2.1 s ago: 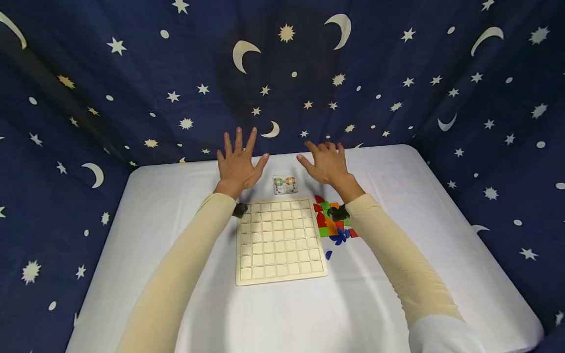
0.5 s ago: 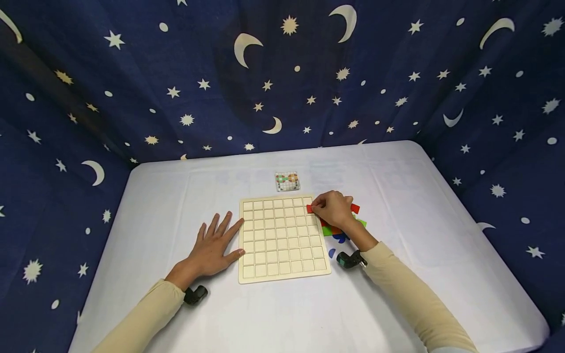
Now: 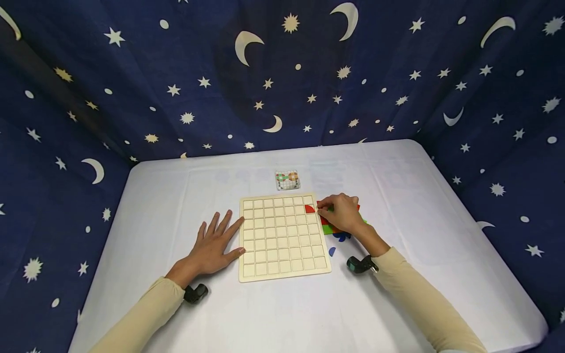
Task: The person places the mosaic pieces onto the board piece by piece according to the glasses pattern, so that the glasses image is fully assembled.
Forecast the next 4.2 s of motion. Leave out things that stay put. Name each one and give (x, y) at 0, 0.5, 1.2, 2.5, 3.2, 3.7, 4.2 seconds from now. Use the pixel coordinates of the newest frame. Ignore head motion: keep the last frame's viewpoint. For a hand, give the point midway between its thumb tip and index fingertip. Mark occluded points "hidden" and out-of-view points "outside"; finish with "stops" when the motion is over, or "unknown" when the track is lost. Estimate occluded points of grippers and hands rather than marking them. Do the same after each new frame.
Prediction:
orange square tile: hidden (339, 202) hidden (298, 209) stops
red quarter-circle tile: (321, 204) (321, 204) (321, 204) (321, 204) (321, 204) (321, 205) (295, 209)
right hand: (319, 211) (334, 223) (337, 203) (300, 212) (321, 206) (321, 207) (296, 207)

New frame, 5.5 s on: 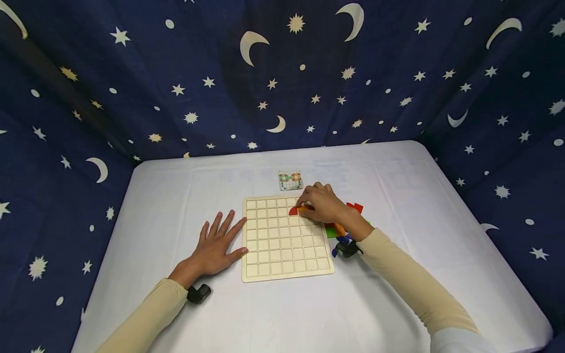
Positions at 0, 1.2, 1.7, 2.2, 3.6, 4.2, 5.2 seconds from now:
orange square tile: hidden (343, 244) (343, 244) (350, 244) (293, 220) stops
right hand: (299, 212) (341, 245) (340, 243) (346, 240) (294, 225) (310, 227) (336, 224)

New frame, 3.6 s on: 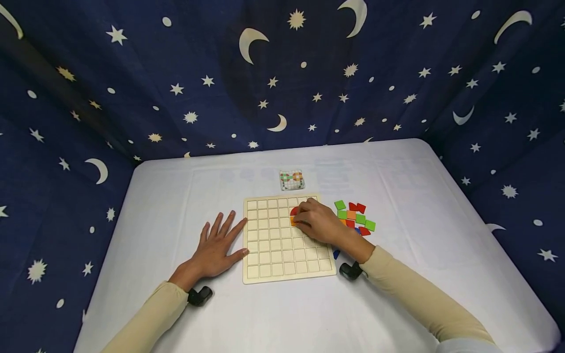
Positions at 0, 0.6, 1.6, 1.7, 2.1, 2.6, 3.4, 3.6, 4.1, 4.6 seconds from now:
red quarter-circle tile: (332, 218) (332, 218) (332, 218) (332, 218) (334, 218) (310, 222) (297, 233) stops
right hand: (295, 226) (312, 228) (338, 225) (335, 221) (331, 221) (314, 223) (296, 237) (296, 237) (299, 234) (333, 232)

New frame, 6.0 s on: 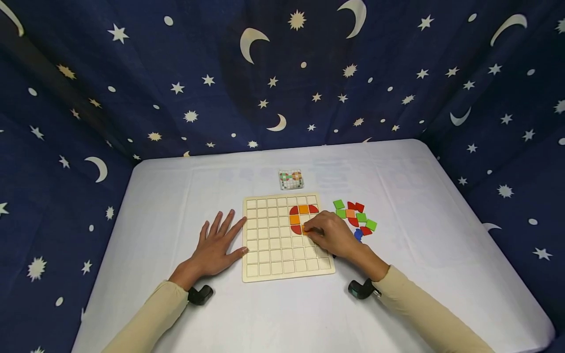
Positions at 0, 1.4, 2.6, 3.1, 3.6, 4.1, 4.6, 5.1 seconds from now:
red quarter-circle tile: hidden (334, 235) (318, 229) stops
light orange square tile: (350, 214) (350, 214) (350, 214) (349, 217) (349, 219) (330, 217) (315, 217) (316, 218)
right hand: (306, 234) (331, 239) (319, 230) (333, 219) (346, 221) (331, 222) (318, 223) (328, 223)

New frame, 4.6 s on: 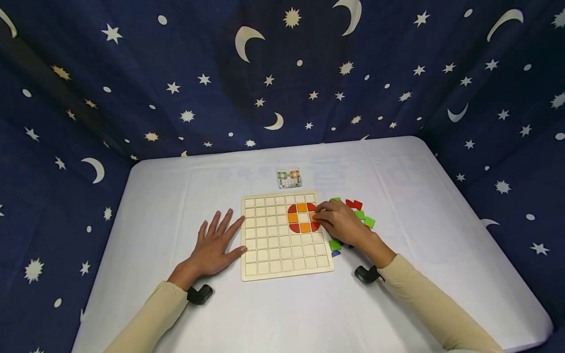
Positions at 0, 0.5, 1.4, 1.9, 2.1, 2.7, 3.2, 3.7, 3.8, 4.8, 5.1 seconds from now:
blue semicircle tile: (341, 240) (341, 240) (341, 240) (341, 240) (341, 240) (341, 240) (339, 239) (319, 237) stops
right hand: (316, 222) (326, 221) (348, 211) (347, 212) (347, 212) (340, 244) (338, 242) (320, 238) (318, 239) (351, 245) (355, 247)

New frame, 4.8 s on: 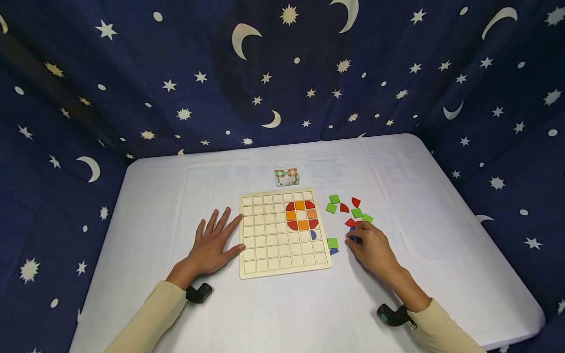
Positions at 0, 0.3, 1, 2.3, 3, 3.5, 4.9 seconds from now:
blue semicircle tile: (355, 239) (355, 241) (342, 239) (316, 246) stops
blue semicircle tile: (359, 243) (359, 243) (359, 243) (359, 243) (363, 255) (349, 254) (308, 260)
right hand: (348, 242) (353, 244) (342, 244) (315, 251) (356, 253) (350, 258) (308, 265)

